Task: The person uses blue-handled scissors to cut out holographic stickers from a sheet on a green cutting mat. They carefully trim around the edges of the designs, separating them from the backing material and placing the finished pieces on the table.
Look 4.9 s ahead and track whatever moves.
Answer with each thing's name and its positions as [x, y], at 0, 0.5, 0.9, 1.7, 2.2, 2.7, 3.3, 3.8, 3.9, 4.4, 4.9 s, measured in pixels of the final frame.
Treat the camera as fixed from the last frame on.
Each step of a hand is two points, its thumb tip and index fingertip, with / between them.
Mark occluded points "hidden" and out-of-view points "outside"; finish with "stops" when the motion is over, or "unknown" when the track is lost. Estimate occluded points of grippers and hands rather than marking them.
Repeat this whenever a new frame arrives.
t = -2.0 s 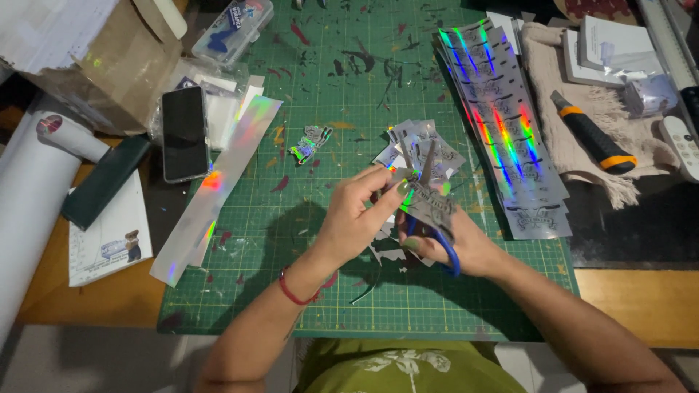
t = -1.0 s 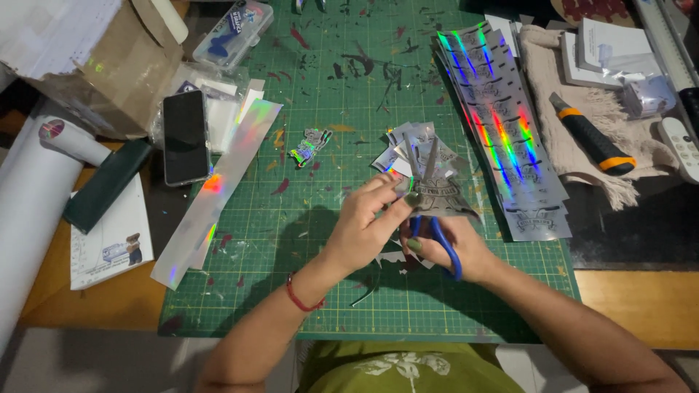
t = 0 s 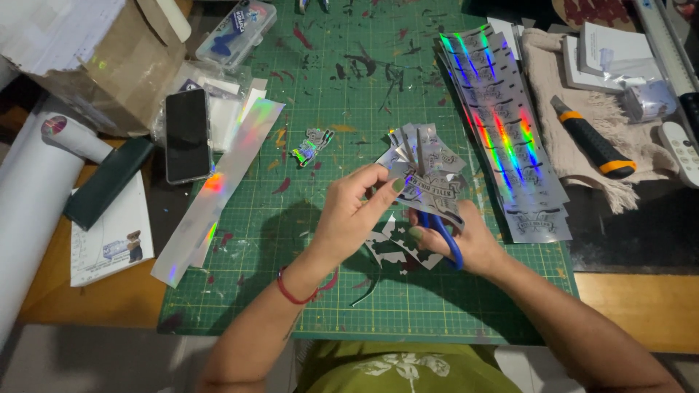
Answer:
blue-handled scissors: [429, 211] [427, 212] [423, 211] [421, 210] [421, 211] [435, 190] [477, 169] [462, 179] [459, 183] [425, 206] [419, 213]
holographic sticker piece: [426, 193] [410, 199] [406, 200] [401, 199] [397, 203] [395, 240] [418, 184] [406, 192] [406, 192] [369, 165] [374, 174]
left hand: [401, 183]/[390, 201] [386, 173]/[388, 193] [383, 170]/[385, 190] [383, 170]/[384, 190] [389, 172]/[386, 189] [404, 215]/[397, 216] [389, 176]/[403, 174] [429, 203]/[427, 197] [427, 201]/[427, 197] [391, 179]/[392, 201] [399, 181]/[404, 193]
right hand: [411, 230]/[410, 234] [411, 241]/[423, 243] [413, 238]/[423, 243] [410, 236]/[414, 240] [408, 236]/[407, 238] [420, 218]/[415, 216] [446, 186]/[446, 194] [432, 200]/[435, 199] [427, 201]/[432, 203] [403, 244]/[402, 216] [401, 249]/[403, 233]

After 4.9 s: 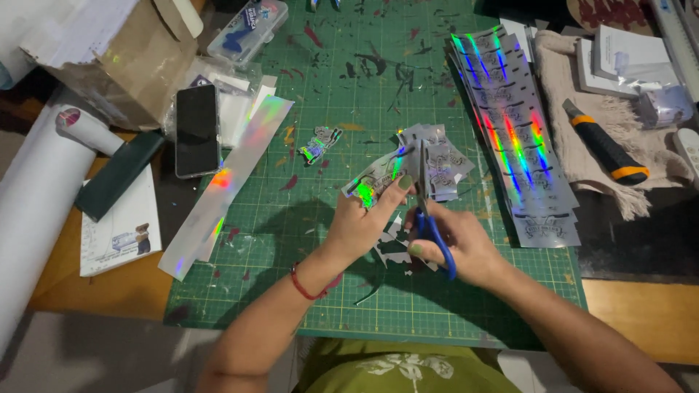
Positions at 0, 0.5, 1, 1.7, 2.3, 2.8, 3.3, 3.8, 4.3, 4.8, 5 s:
holographic sticker piece: [382, 175] [374, 174] [382, 173] [385, 182] [389, 185] [387, 184] [378, 182] [374, 177] [378, 173] [395, 194] [396, 196]
left hand: [407, 182]/[412, 194] [398, 178]/[410, 194] [400, 180]/[402, 191] [404, 197]/[410, 190] [417, 192]/[421, 168] [409, 199]/[412, 179] [406, 189]/[406, 200] [392, 202]/[402, 201] [397, 183]/[405, 179] [416, 194]/[420, 202] [415, 192]/[421, 191]
right hand: [407, 251]/[409, 234] [406, 249]/[411, 237] [403, 253]/[407, 234] [400, 255]/[407, 232] [405, 254]/[411, 232] [398, 256]/[402, 231] [409, 261]/[408, 240] [408, 259]/[413, 244] [414, 255]/[416, 242] [418, 262]/[410, 236] [421, 264]/[406, 234]

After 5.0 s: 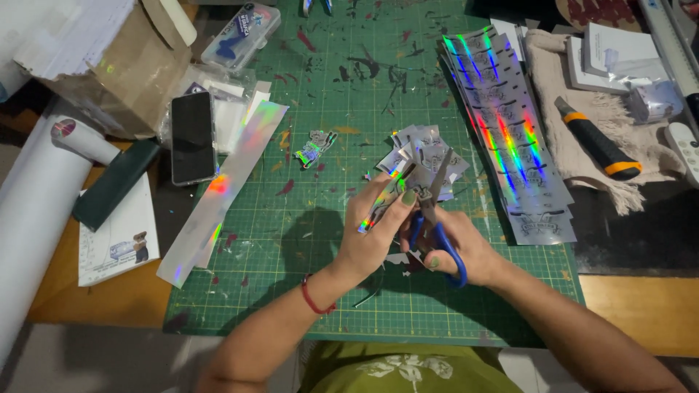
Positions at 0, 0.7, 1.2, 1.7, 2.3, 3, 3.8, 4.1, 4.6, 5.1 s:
holographic sticker piece: [389, 196] [386, 195] [375, 179] [378, 181] [383, 166] [387, 165] [387, 186] [392, 187] [385, 187] [380, 182]
left hand: [407, 192]/[413, 190] [409, 189]/[412, 197] [396, 182]/[385, 204] [397, 182]/[388, 197] [395, 176]/[394, 178] [395, 182]/[392, 186] [414, 190]/[406, 200] [414, 193]/[407, 204] [406, 193]/[395, 207] [400, 192]/[384, 211]
right hand: [415, 263]/[400, 234] [411, 265]/[411, 241] [415, 258]/[412, 240] [414, 259]/[409, 240] [411, 262]/[409, 246] [411, 265]/[411, 249] [421, 272]/[401, 239] [421, 270]/[402, 234] [415, 267]/[408, 239] [421, 262]/[416, 242]

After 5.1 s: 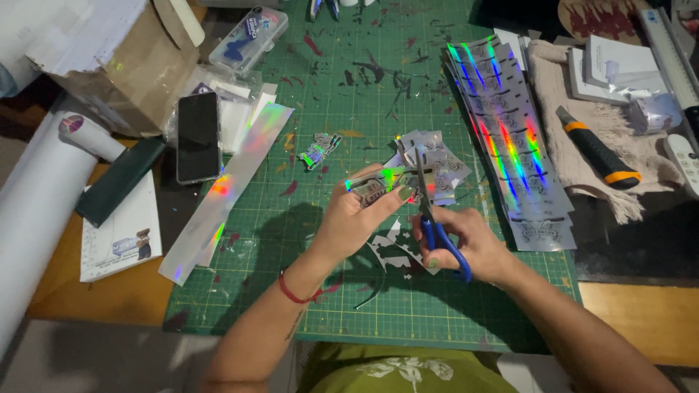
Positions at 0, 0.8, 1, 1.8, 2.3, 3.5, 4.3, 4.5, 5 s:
holographic sticker piece: [384, 184] [377, 183] [382, 190] [399, 200] [393, 199] [399, 193] [404, 198] [402, 199] [395, 199]
left hand: [404, 195]/[388, 213] [400, 185]/[390, 207] [401, 186]/[393, 209] [406, 196]/[404, 212] [400, 195]/[393, 213] [408, 196]/[402, 215] [416, 199]/[407, 217] [413, 196]/[405, 216] [405, 199]/[397, 213]

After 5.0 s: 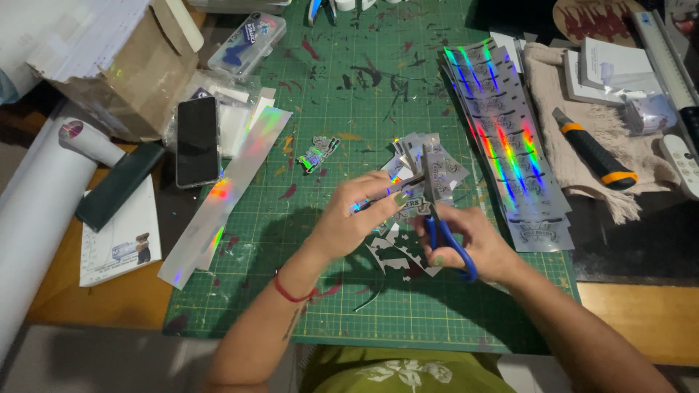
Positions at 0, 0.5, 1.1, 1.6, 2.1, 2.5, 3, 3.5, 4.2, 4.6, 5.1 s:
blue-handled scissors: [434, 215] [432, 216] [433, 222] [429, 222] [428, 222] [429, 221] [427, 220] [425, 223] [427, 224] [454, 194] [440, 201]
holographic sticker piece: [393, 200] [389, 204] [391, 216] [412, 227] [414, 232] [416, 228] [409, 229] [388, 233] [374, 230] [412, 172] [390, 175]
left hand: [403, 200]/[396, 214] [394, 200]/[386, 213] [388, 192]/[392, 191] [413, 202]/[407, 215] [409, 201]/[401, 221] [410, 201]/[402, 221] [407, 195]/[399, 213] [395, 203]/[385, 216] [387, 207]/[382, 216] [342, 192]/[412, 177] [402, 189]/[411, 212]
right hand: [427, 261]/[419, 239] [429, 258]/[426, 244] [429, 260]/[432, 245] [417, 272]/[421, 263] [417, 268]/[419, 261] [413, 266]/[410, 251] [419, 265]/[421, 251] [420, 267]/[420, 253] [424, 265]/[429, 254] [440, 226]/[434, 221] [423, 236]/[425, 226]

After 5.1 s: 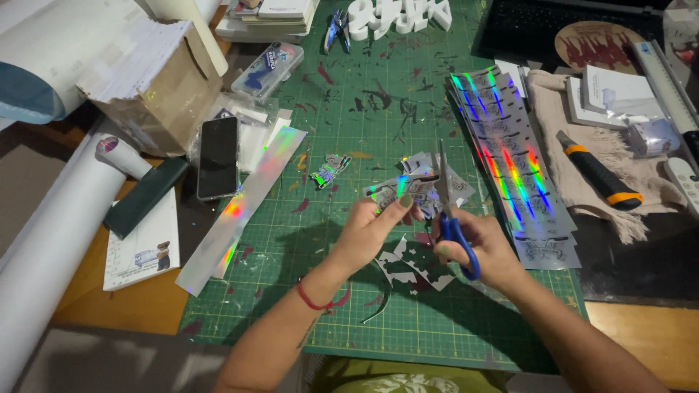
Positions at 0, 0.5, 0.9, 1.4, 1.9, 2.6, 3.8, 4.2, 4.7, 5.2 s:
blue-handled scissors: [448, 217] [446, 219] [442, 220] [431, 229] stops
holographic sticker piece: [400, 191] [395, 192] [392, 181] [384, 170] [384, 167] [384, 167] [385, 174] [392, 179] [394, 184] [391, 179]
left hand: [411, 204]/[420, 226] [412, 201]/[416, 224] [403, 191]/[408, 213] [388, 181]/[397, 205] [389, 181]/[395, 207] [389, 183]/[394, 209] [395, 188]/[397, 214] [401, 193]/[398, 219] stops
right hand: [431, 250]/[433, 241] [430, 253]/[432, 245] [428, 255]/[428, 245] [417, 260]/[422, 253] [418, 259]/[422, 253] [417, 259]/[422, 254] [418, 260]/[424, 254] [419, 259]/[417, 250] [420, 262]/[416, 248] [423, 265]/[422, 252]

